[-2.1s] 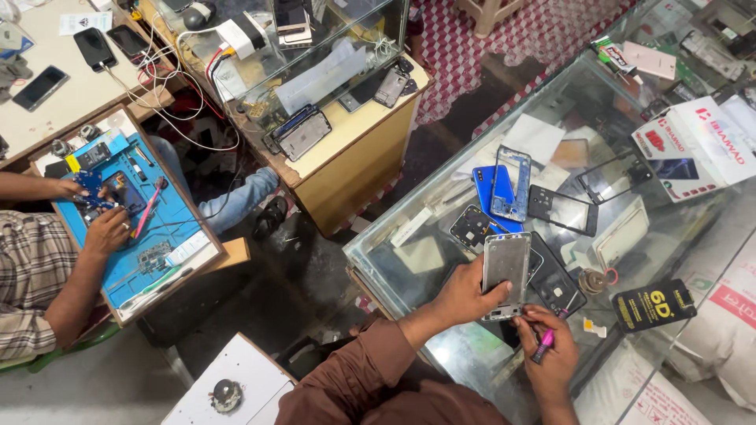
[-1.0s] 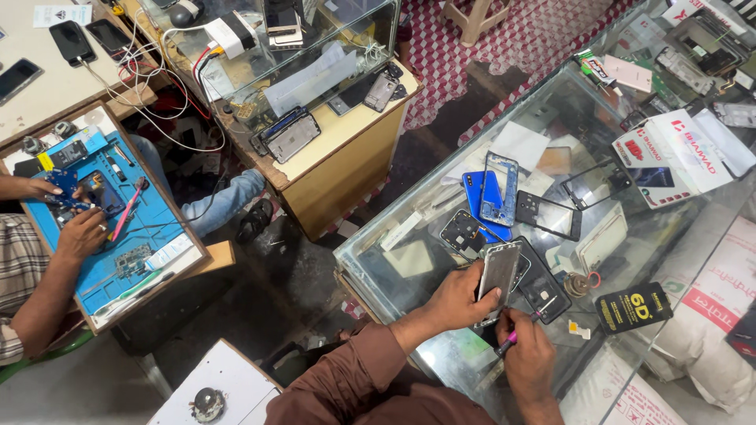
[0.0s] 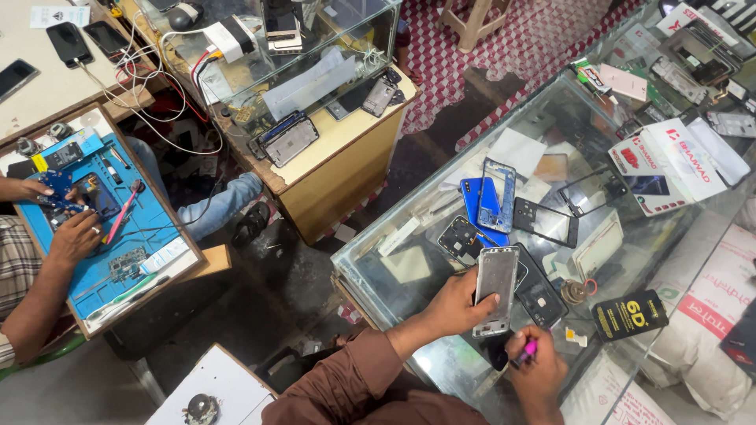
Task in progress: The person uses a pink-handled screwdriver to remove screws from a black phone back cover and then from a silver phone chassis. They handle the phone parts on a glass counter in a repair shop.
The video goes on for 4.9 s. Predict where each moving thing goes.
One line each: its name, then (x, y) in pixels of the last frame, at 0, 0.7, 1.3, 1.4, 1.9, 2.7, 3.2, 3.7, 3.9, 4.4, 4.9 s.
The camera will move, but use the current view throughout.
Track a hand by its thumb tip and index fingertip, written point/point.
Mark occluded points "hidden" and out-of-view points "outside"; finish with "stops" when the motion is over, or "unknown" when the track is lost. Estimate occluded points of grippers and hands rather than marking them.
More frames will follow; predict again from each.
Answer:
silver phone chassis: (495, 290) (498, 299) (490, 302) (489, 303) (488, 304) (490, 307) (491, 305) (488, 311) stops
pink-handled screwdriver: (529, 349) (537, 354) (519, 359) (518, 360) (517, 360) (512, 355) (524, 361) (515, 358) (511, 353) stops
left hand: (497, 297)/(497, 271) (501, 301)/(499, 280) (491, 288)/(484, 245) (487, 288)/(484, 245) (488, 286)/(488, 250) (489, 290)/(492, 254) (490, 289)/(492, 256) (488, 292)/(492, 259) stops
right hand: (519, 329)/(523, 330) (510, 335)/(521, 323) (500, 335)/(507, 324) (500, 337)/(507, 325) (500, 342)/(506, 333) (500, 343)/(510, 336) (506, 346)/(511, 333) (505, 345)/(511, 335) (504, 351)/(509, 335) stops

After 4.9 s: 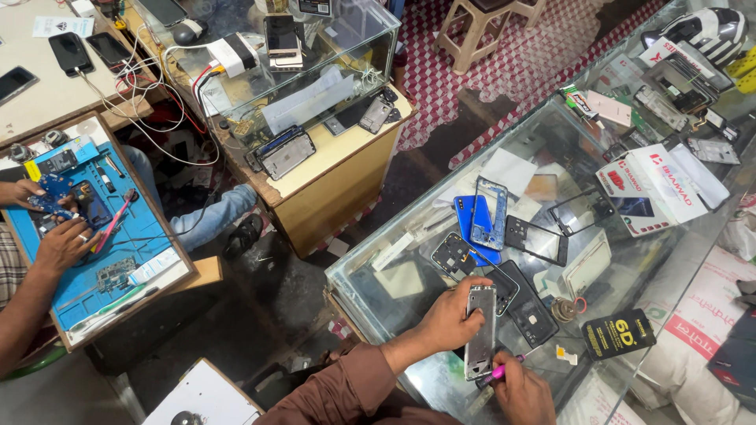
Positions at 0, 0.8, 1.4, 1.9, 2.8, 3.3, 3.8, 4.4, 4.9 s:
silver phone chassis: (480, 332) (480, 326) (480, 327) (481, 328) (481, 333) (483, 337) (483, 341) (485, 345) (485, 361)
pink-handled screwdriver: (497, 372) (508, 370) (514, 379) (508, 378) (502, 373) (507, 374) (507, 374) (516, 374) (537, 367)
left hand: (478, 313)/(486, 282) (479, 305)/(486, 274) (480, 307)/(488, 275) (481, 308)/(489, 276) (484, 309)/(492, 279) (483, 317)/(492, 285) (484, 321)/(496, 289) (486, 326)/(499, 294) (498, 329)/(500, 316)
right hand: (497, 373)/(499, 352) (495, 351)/(504, 343) (490, 359)/(499, 354) (487, 360)/(497, 357) (502, 368)/(493, 348) (509, 368)/(500, 352) (512, 371)/(501, 352) (510, 362)/(513, 341) (523, 334)/(533, 324)

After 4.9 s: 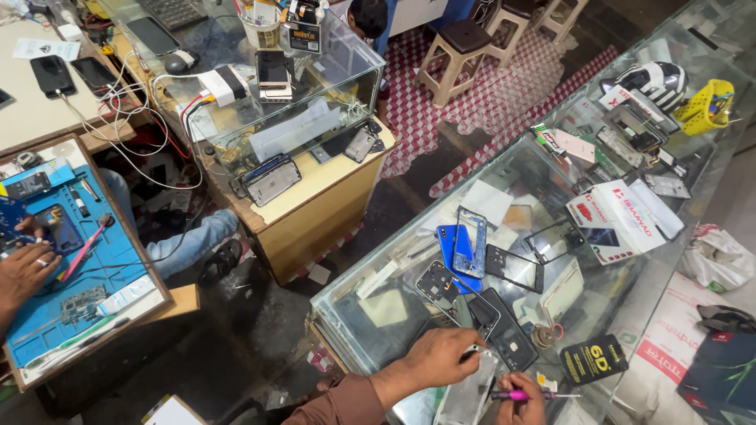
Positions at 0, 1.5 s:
pink-handled screwdriver: (519, 396) (508, 377)

